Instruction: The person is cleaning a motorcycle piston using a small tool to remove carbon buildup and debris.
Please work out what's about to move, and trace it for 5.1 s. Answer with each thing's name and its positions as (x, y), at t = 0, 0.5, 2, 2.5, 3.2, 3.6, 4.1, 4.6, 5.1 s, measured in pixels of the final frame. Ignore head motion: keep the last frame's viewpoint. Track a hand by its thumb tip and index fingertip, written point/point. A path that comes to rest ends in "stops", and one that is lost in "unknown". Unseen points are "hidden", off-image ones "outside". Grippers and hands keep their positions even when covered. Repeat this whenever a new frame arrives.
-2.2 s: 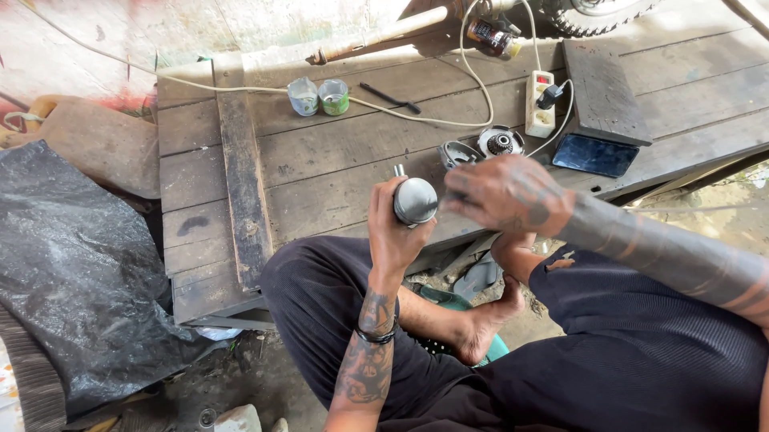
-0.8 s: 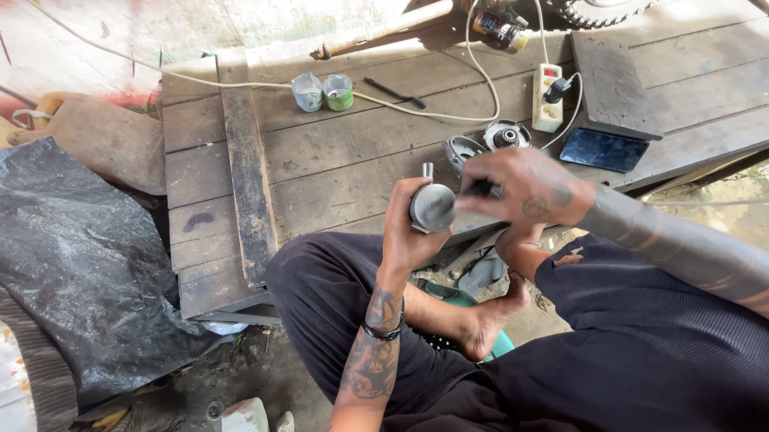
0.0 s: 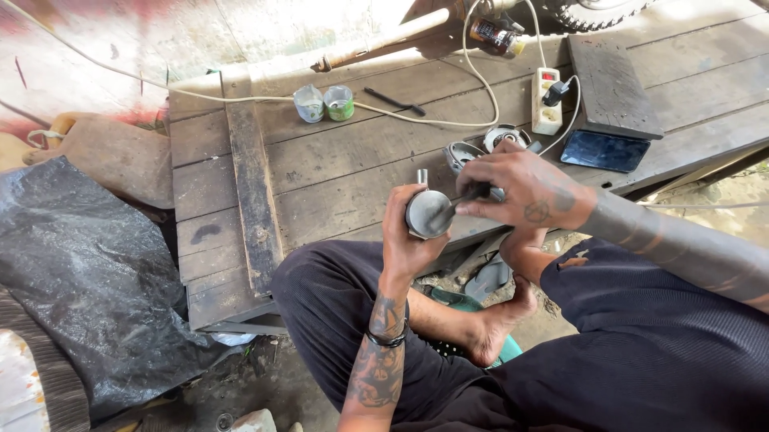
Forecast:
right hand: (460, 210)/(464, 196) (462, 216)/(463, 193) (467, 192)/(471, 174) (460, 204)/(463, 190) (460, 209)/(466, 194) (460, 203)/(465, 184) (457, 209)/(458, 191) (456, 213)/(458, 193) (462, 207)/(464, 194)

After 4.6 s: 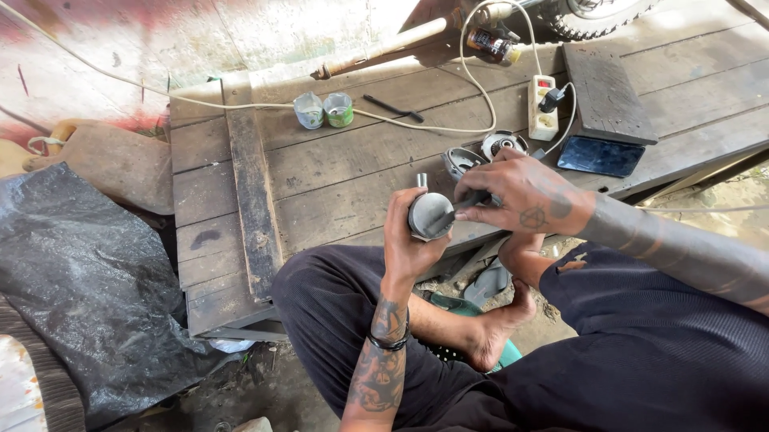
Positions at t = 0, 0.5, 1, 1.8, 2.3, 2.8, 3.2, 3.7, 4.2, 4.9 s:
small black wire brush: (461, 209) (462, 207) (465, 196) (464, 187) (464, 200) (461, 210) (465, 192) (463, 206) (465, 207) (465, 189)
right hand: (457, 217)/(459, 197) (462, 211)/(464, 198) (469, 203)/(471, 190) (473, 195)/(472, 179) (464, 206)/(467, 192) (461, 220)/(464, 199) (465, 201)/(469, 181) (462, 216)/(454, 190) (462, 217)/(464, 204) (475, 195)/(476, 178)

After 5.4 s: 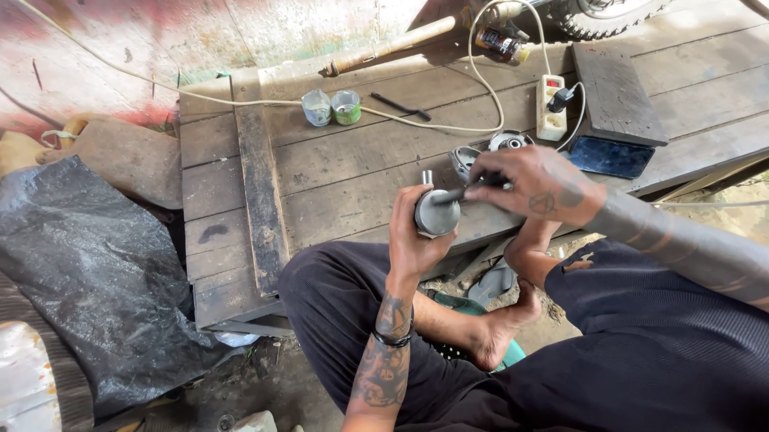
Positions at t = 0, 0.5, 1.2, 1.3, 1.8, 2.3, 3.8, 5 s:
small black wire brush: (469, 190) (470, 195) (466, 206) (468, 191) (469, 194) (468, 201) (470, 206) (471, 194)
right hand: (474, 194)/(477, 181) (470, 199)/(474, 185) (469, 214)/(472, 189) (471, 194)/(475, 183) (470, 197)/(475, 186) (470, 208)/(476, 193) (472, 214)/(468, 199) (474, 198)/(476, 189)

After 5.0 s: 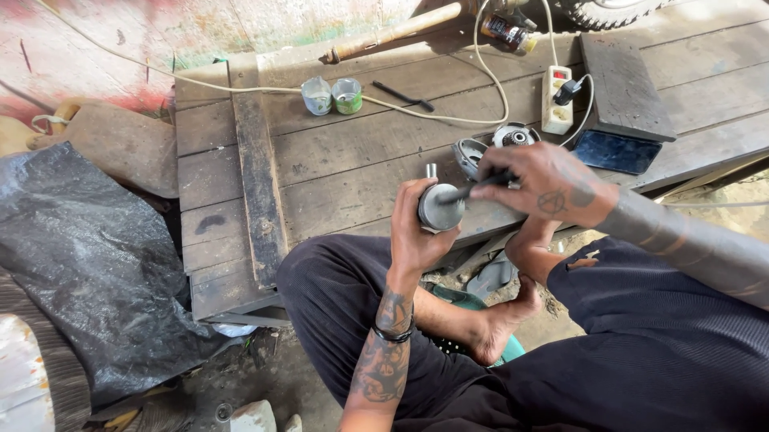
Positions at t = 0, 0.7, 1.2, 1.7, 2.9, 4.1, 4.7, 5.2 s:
small black wire brush: (476, 187) (475, 202) (479, 193) (479, 184) (480, 198) (482, 186) (478, 203) (479, 198)
right hand: (479, 191)/(482, 182) (477, 212)/(483, 195) (486, 197)/(490, 188) (488, 193)/(495, 174) (488, 211)/(494, 193) (488, 197)/(496, 177) (483, 214)/(489, 195) (482, 204)/(489, 192)

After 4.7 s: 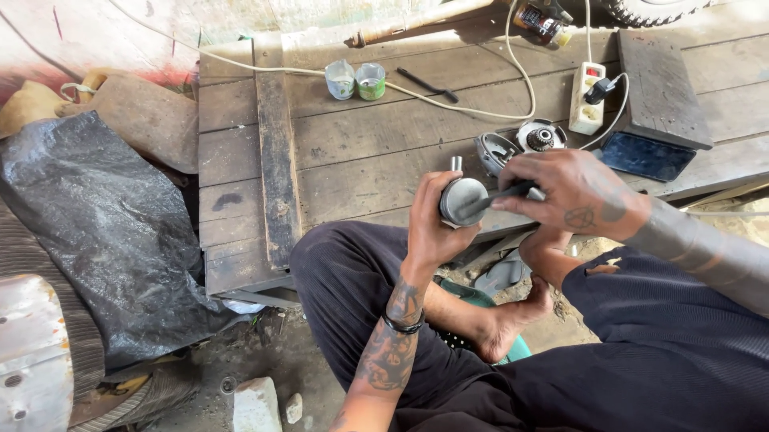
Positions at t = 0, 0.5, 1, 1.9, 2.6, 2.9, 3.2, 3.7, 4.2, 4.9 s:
small black wire brush: (496, 197) (497, 192) (496, 179) (494, 192) (493, 191) (496, 186) (496, 181) (494, 192) (495, 192) (495, 198)
right hand: (500, 209)/(508, 190) (500, 198)/(509, 186) (503, 187)/(514, 173) (498, 199)/(501, 186) (499, 198)/(502, 186) (506, 193)/(506, 178) (505, 188)/(509, 176) (500, 196)/(503, 186) (499, 198)/(507, 189) (497, 201)/(504, 194)

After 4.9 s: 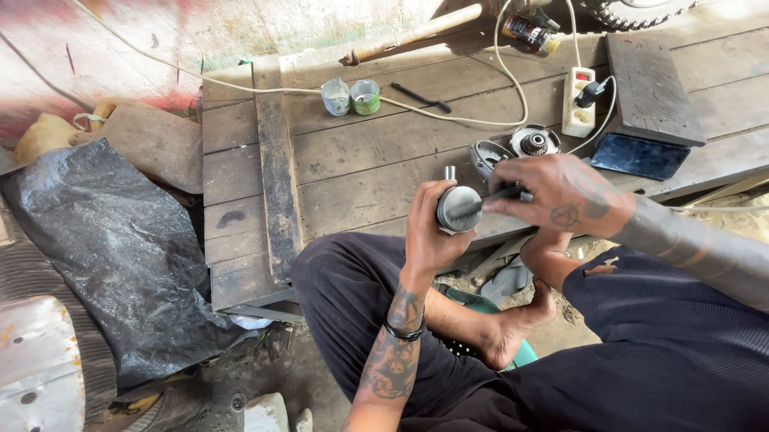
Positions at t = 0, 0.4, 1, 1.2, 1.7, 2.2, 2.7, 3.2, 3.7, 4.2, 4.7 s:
silver motorcycle piston: (459, 209) (460, 210) (462, 210) (462, 211) (461, 211) (461, 211) (462, 211) (466, 211) (475, 209) (483, 219) (486, 225)
small black wire brush: (488, 202) (488, 193) (491, 185) (490, 194) (490, 198) (488, 202) (489, 206) (498, 208) (509, 213) (512, 219) (520, 218)
left hand: (469, 222)/(455, 178) (468, 223)/(456, 181) (469, 226)/(460, 182) (468, 227)/(460, 183) (468, 227)/(460, 183) (469, 226)/(460, 181) (469, 227)/(459, 182) (472, 229)/(464, 181) (492, 224)/(473, 182) (492, 237)/(486, 191) (497, 238)/(495, 198)
right hand: (490, 205)/(497, 197) (494, 199)/(501, 188) (497, 197)/(502, 176) (490, 198)/(492, 184) (494, 203)/(498, 190) (491, 207)/(496, 195) (491, 214)/(499, 198) (501, 214)/(505, 198) (516, 218)/(529, 208) (522, 227)/(532, 217) (526, 225)/(528, 211)

